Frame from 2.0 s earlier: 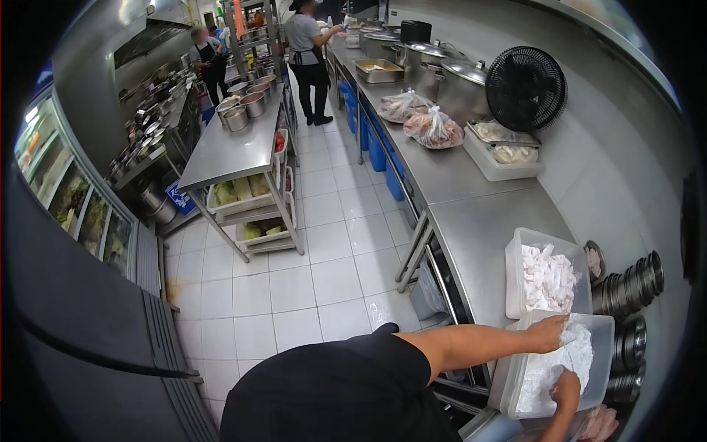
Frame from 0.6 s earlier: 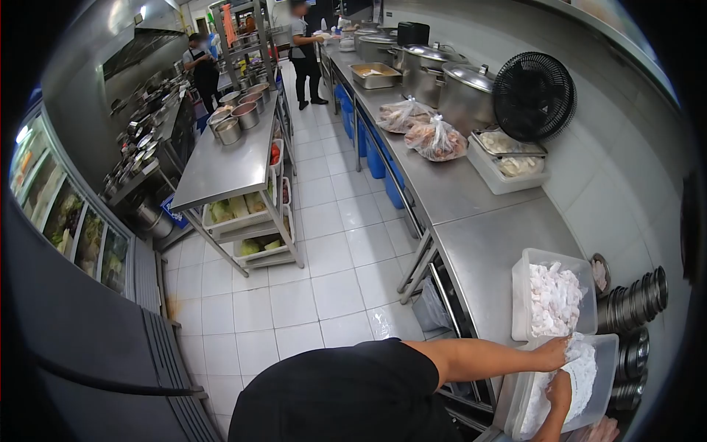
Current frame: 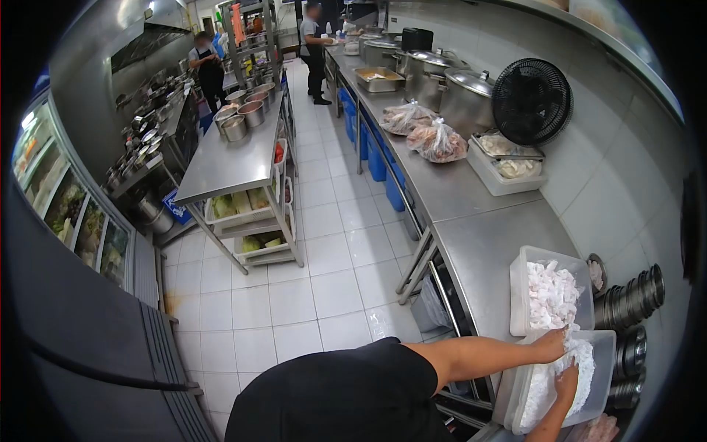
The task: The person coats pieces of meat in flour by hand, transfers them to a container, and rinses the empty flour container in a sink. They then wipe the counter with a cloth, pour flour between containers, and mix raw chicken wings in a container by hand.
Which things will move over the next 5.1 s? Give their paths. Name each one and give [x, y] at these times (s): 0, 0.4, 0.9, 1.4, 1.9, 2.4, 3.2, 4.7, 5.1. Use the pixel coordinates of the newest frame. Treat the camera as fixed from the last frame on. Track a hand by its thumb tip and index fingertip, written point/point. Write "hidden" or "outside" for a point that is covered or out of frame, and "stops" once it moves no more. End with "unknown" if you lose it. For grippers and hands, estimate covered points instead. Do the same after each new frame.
handful of chicken pieces: hidden hidden hidden outside outside outside outside [567, 360] [566, 386]
left hand: [573, 347]/[575, 337] [572, 348]/[572, 341] [564, 348]/[570, 342] [565, 356]/[570, 345] [565, 373]/[571, 367] outside outside [548, 366]/[553, 363] [539, 391]/[541, 390]
right hand: [559, 383]/[566, 363] [562, 374]/[574, 356] [571, 367]/[575, 353] [560, 391]/[569, 378] [568, 401]/[579, 391] outside outside [556, 378]/[554, 386] [564, 392]/[557, 395]

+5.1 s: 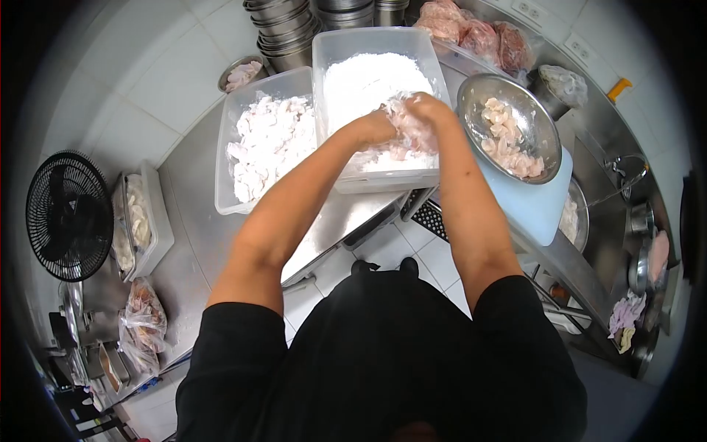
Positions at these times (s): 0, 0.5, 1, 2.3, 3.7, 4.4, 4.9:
handful of chicken pieces: [407, 128] [392, 143] [393, 139] [379, 130] [386, 136] stops
left hand: [398, 143]/[394, 133] [390, 142]/[387, 130] [388, 146]/[375, 131] [385, 105]/[379, 103] [362, 148]/[361, 123] [382, 125]/[375, 114] [369, 151]/[364, 117]
right hand: [399, 101]/[400, 109] [384, 111]/[388, 111] [386, 110]/[394, 115] [393, 111]/[396, 101] [413, 136]/[403, 116] [396, 119]/[393, 108] [392, 130]/[388, 104]

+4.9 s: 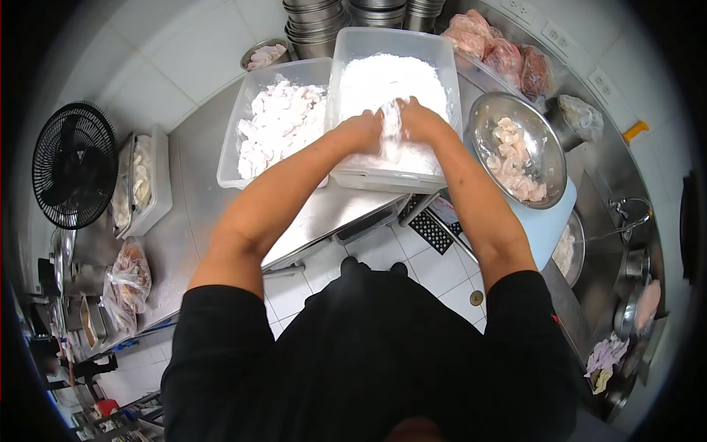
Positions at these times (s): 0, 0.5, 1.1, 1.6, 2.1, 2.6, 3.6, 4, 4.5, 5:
handful of chicken pieces: [390, 135] [386, 137] [398, 101] [402, 88] [277, 68] [292, 135] hidden hidden hidden hidden
left hand: [375, 149]/[375, 115] [387, 120]/[386, 110] [391, 112]/[390, 103] [399, 97]/[406, 90] [271, 63]/[280, 62] [334, 98]/[344, 82] [380, 111]/[378, 95] [277, 103]/[269, 100] [248, 118]/[257, 109] [251, 127]/[252, 121]
right hand: [401, 132]/[401, 106] [399, 114]/[399, 105] [420, 107]/[413, 101] [417, 104]/[413, 88] [310, 52]/[310, 49] [384, 151]/[382, 133] [431, 134]/[419, 127] [416, 117]/[411, 99] [333, 94]/[332, 81] [435, 147]/[436, 146]

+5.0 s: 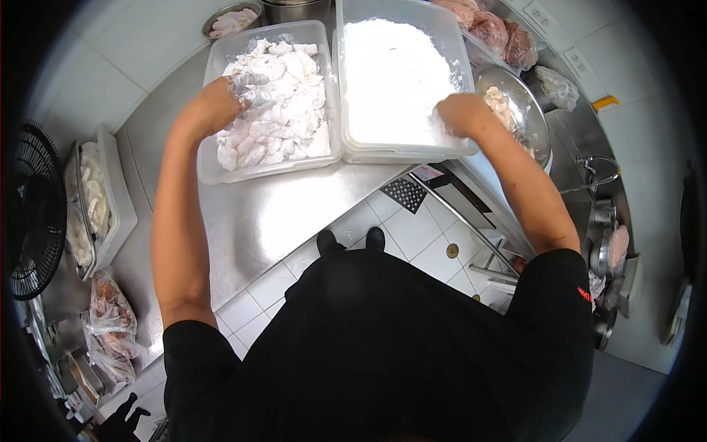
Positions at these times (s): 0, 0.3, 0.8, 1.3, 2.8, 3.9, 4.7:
large steel mixing bowl: [514, 113] [514, 113] [514, 113] [512, 121] [507, 34] [625, 171] [557, 201]
batch of chicken pieces: [500, 110] [500, 110] [500, 110] [500, 110] [441, 59] [446, 104] [446, 104]
left hand: [248, 102]/[244, 95] [238, 101]/[233, 93] [360, 73]/[361, 68] [381, 41]/[370, 36] [485, 23]/outside [436, 100]/[429, 82] [440, 108]/[427, 80]
right hand: [455, 120]/[452, 118] [413, 61]/[410, 56] [473, 48]/[465, 42] [523, 155]/[517, 140] outside [642, 163]/[647, 144] [569, 191]/[568, 182]

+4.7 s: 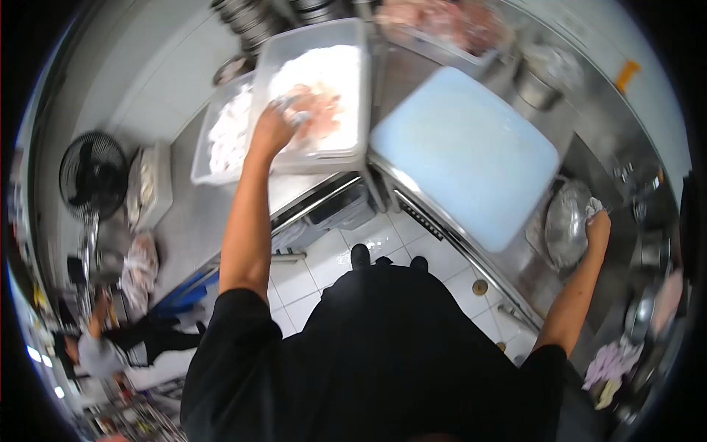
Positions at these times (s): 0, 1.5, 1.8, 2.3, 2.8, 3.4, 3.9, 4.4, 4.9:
batch of chicken pieces: [315, 112] [296, 108] [295, 107] [305, 108] [306, 125] [308, 117] [307, 114] [310, 118] [301, 125]
left hand: [306, 117]/[296, 96] [291, 96]/[299, 101] [287, 94]/[296, 99] [304, 96]/[309, 88] [286, 128]/[300, 115] [304, 98]/[311, 93] [303, 107]/[309, 104] [296, 107]/[300, 96] [272, 131]/[287, 111]
right hand: [592, 211]/[592, 198] [304, 80]/[318, 82] [307, 86]/[317, 87] [317, 98]/[324, 87] [327, 120]/[331, 106] [327, 108]/[333, 94] [325, 96]/[328, 84] [324, 103]/[330, 94] [334, 120]/[335, 107]

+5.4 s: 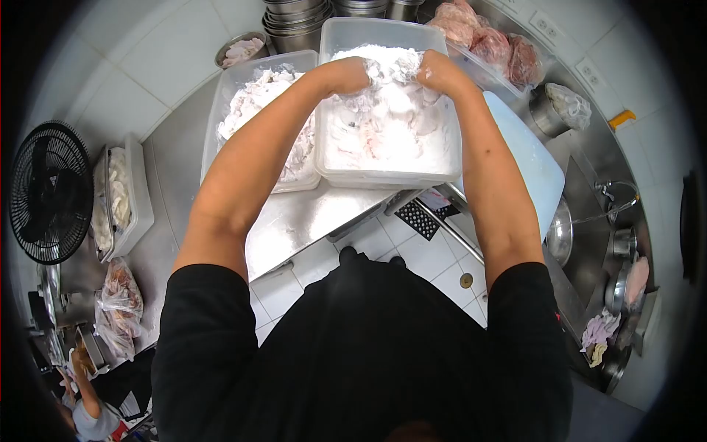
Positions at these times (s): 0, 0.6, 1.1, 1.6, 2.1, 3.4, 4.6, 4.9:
batch of chicken pieces: [387, 116] [390, 138] [395, 107] [382, 131] [388, 142] [381, 132] [374, 144] [388, 142]
left hand: [369, 85]/[370, 84] [357, 135]/[371, 107] [375, 82]/[378, 78] [369, 105]/[365, 96] [356, 144]/[369, 118] [385, 106]/[383, 93] [325, 89]/[332, 78] [358, 135]/[364, 114]
right hand: [413, 82]/[423, 79] [417, 136]/[410, 115] [421, 97]/[427, 96] [417, 127]/[416, 115] [418, 144]/[409, 120] [404, 129]/[409, 116] [390, 89]/[386, 84] [417, 121]/[404, 115]

